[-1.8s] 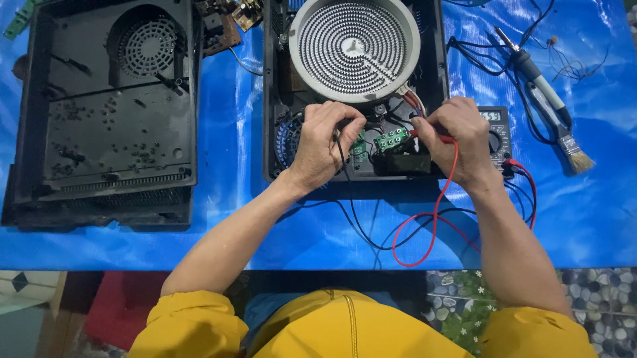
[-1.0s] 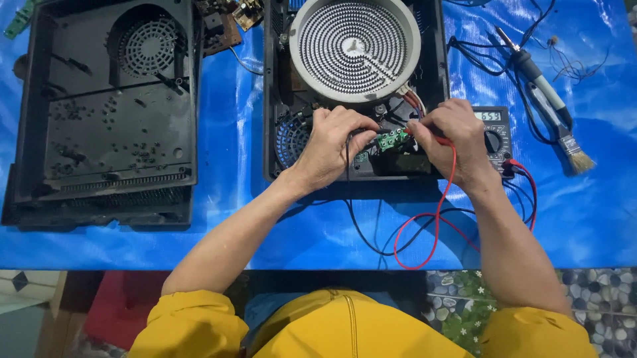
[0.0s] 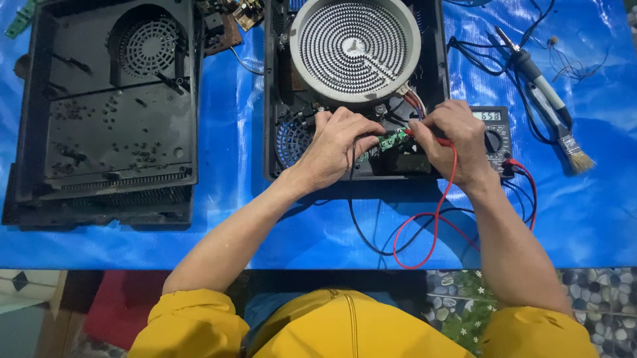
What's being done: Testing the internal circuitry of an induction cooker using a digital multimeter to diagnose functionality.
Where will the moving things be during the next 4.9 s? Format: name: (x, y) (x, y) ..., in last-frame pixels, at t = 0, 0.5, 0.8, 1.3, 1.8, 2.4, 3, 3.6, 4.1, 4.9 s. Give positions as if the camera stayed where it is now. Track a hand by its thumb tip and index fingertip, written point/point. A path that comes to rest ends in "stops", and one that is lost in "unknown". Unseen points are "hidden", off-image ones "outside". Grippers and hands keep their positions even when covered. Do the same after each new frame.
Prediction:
right hand: (408, 124)/(421, 131) (407, 125)/(419, 132) (408, 123)/(419, 131) (402, 133)/(411, 138) (400, 135)/(408, 137) (411, 136)/(413, 131) (407, 136)/(409, 134) (408, 134)/(411, 132) (410, 130)/(412, 128) (406, 134)/(410, 133)

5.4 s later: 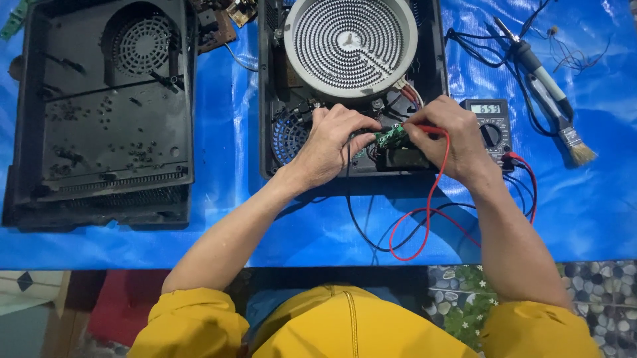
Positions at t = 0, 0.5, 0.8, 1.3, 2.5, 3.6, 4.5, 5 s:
left hand: (375, 137)/(380, 128) (375, 137)/(380, 128) (375, 136)/(380, 127) (374, 133)/(378, 124) (372, 129)/(371, 124) (371, 124)/(368, 125) (376, 134)/(374, 133) (377, 133)/(376, 132)
right hand: (405, 126)/(408, 123) (407, 124)/(408, 124) (405, 125)/(408, 123) (405, 129)/(407, 128) (406, 128)/(408, 129) (406, 133)/(407, 135) stops

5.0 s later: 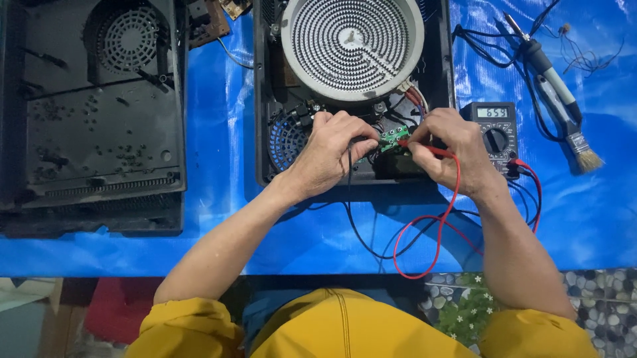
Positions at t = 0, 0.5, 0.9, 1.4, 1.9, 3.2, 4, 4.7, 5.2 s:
red multimeter probe: (426, 148) (431, 147) (436, 145) (435, 134) (385, 158) (509, 137) (535, 134) (500, 132) (494, 137)
black multimeter probe: (361, 138) (361, 137) (358, 133) (317, 144) (333, 159) hidden (482, 177) hidden hidden
black digital multimeter: (494, 139) (494, 139) (494, 139) (494, 139) (494, 139) (496, 141) (533, 140) stops
metal screwdriver: hidden hidden hidden hidden hidden (541, 174) (541, 174) (541, 174) (478, 114)
left hand: (378, 142)/(377, 141) (378, 142)/(376, 141) (376, 136)/(373, 134) (335, 144)/(334, 141) (344, 152)/(342, 150) (483, 171)/(490, 170) (487, 230)/(489, 200) (503, 218)/(497, 182) (486, 205)/(481, 197)
right hand: (409, 142)/(413, 145) (415, 141)/(418, 143) (416, 137)/(418, 140) (424, 135)/(424, 129) (378, 161)/(374, 151) (509, 153)/(493, 132) (510, 159)/(518, 135) (485, 132)/(482, 127) (466, 107)/(469, 106)

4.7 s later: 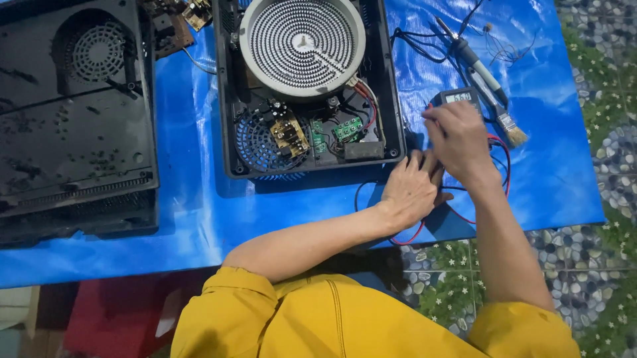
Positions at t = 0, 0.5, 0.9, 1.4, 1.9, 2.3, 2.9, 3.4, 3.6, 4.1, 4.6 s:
metal screwdriver: (409, 131) (393, 97) (339, 53) (101, 60) (128, 46) (205, 41) outside outside outside outside outside
left hand: (449, 194)/(441, 162) (434, 184)/(429, 177) (437, 216)/(434, 182) (289, 119)/(283, 112) (275, 116)/(270, 110) (285, 124)/(279, 110) (338, 139)/(334, 136) stops
right hand: (426, 119)/(423, 115) (413, 100)/(415, 100) (443, 55)/(457, 42) (337, 89)/(339, 92) (335, 110)/(338, 108) (387, 88)/(390, 97) (383, 84)/(384, 98) (384, 87)/(385, 99) (389, 84)/(389, 97) (387, 81)/(387, 95) (374, 84)/(381, 79)

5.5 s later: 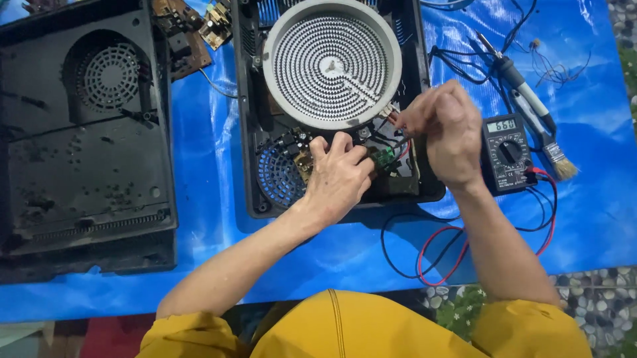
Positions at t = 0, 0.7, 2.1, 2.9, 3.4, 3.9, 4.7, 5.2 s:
metal screwdriver: (410, 135) (415, 138) (417, 135) (417, 134) (418, 133) (418, 133) (417, 124) hidden
right hand: (452, 93)/(425, 114) (420, 112)/(434, 118) (434, 121)/(436, 93) (425, 112)/(431, 102) (432, 111)/(433, 101) (425, 116)/(429, 103) (431, 111)/(434, 92) (456, 126)/(428, 114)

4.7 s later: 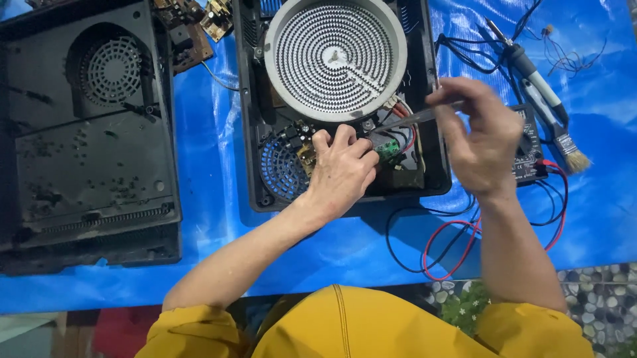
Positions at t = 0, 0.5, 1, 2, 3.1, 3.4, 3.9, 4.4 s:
right hand: (438, 102)/(442, 81) (464, 117)/(435, 105) (453, 90)/(442, 79) (395, 142)/(404, 142) stops

